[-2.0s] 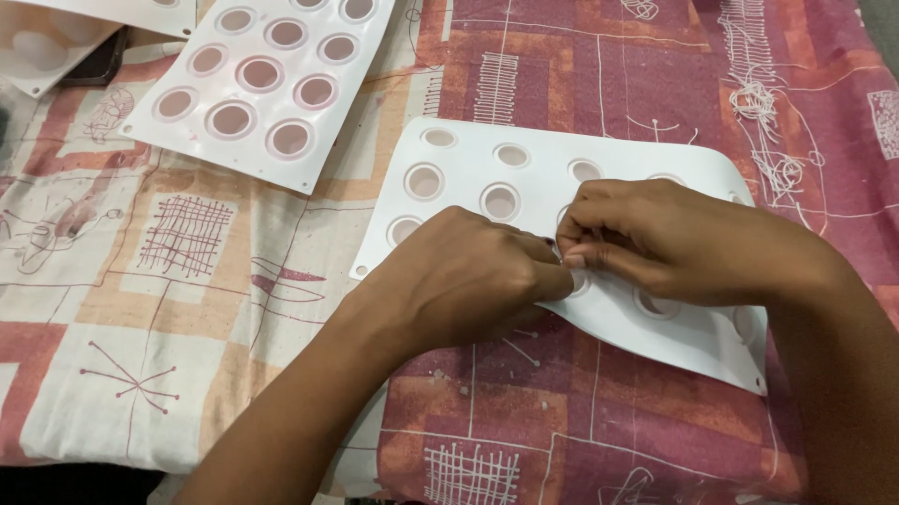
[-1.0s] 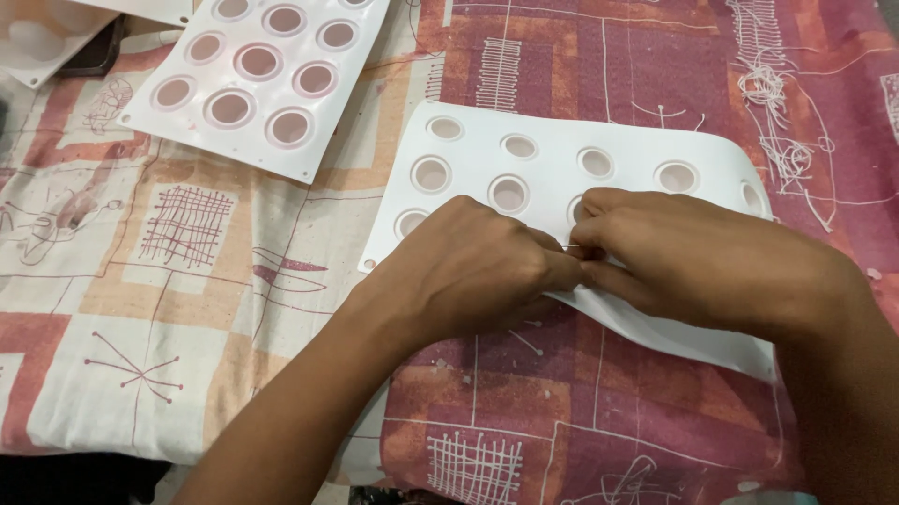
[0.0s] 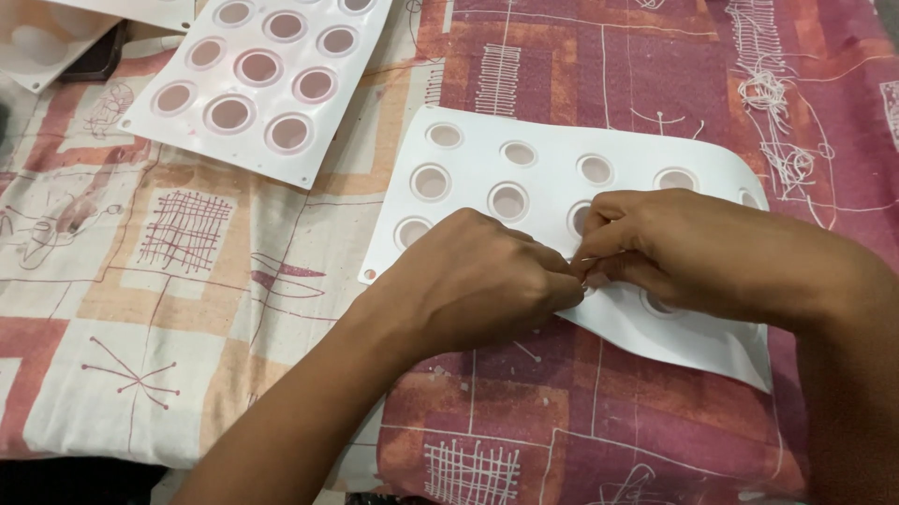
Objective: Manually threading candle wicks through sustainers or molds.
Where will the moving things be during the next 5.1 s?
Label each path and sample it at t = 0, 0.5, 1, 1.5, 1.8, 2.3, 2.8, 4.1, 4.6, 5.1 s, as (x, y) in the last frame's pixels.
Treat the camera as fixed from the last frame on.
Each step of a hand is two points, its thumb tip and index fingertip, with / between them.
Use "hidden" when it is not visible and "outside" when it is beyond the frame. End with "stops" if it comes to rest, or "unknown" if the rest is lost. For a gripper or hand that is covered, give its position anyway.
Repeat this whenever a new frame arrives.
white silicone mold with round cavities: (567, 226) (562, 222) (562, 220) (576, 233) (574, 226) (554, 222) (569, 222) (594, 205) stops
short white wick thread: hidden hidden hidden hidden hidden hidden hidden (751, 117) (698, 119) (603, 303)
left hand: (558, 287)/(552, 297) (559, 273)/(564, 275) (566, 272)/(593, 246) (565, 314)/(564, 274) (552, 255)/(530, 227) (371, 238)/(343, 193) (633, 249)/(621, 202) (737, 104)/(748, 97) (666, 98)/(675, 85) (579, 279)/(574, 269)
right hand: (588, 284)/(579, 281) (585, 266)/(613, 278) (584, 248)/(583, 259) (598, 282)/(606, 287) (734, 313)/(734, 303) (715, 265)/(757, 222) (888, 194)/(861, 193) (772, 129)/(790, 109) (786, 124)/(796, 112) (615, 344)/(605, 309)

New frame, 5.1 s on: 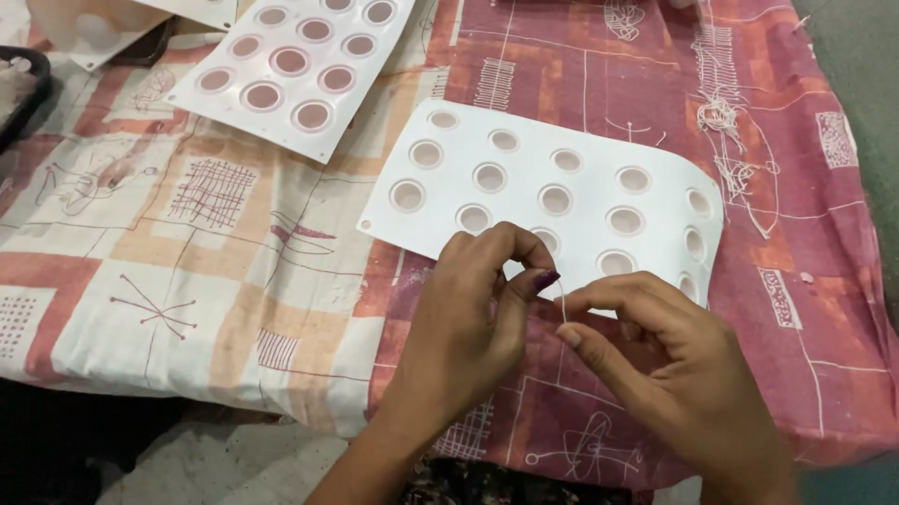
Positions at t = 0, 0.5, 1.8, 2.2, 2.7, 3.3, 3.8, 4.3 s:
thin metal needle: hidden (579, 314) (600, 314) (601, 322) (599, 327) (593, 326) (591, 318) (589, 316)
short white wick thread: (562, 300) hidden (584, 302) (582, 307) (586, 310) (582, 305) stops
left hand: (541, 277)/(537, 267) (543, 294)/(526, 256) (568, 308)/(590, 299) (570, 311)/(586, 302) (573, 315)/(587, 308) (569, 313)/(582, 305) (560, 305)/(574, 296) (560, 306)/(575, 295)
right hand: (571, 337)/(565, 308) (587, 322)/(585, 312) (617, 339)/(618, 317) (616, 349)/(615, 325) (610, 357)/(610, 333) (599, 352)/(600, 330) (598, 341)/(592, 321) (600, 342)/(596, 323)

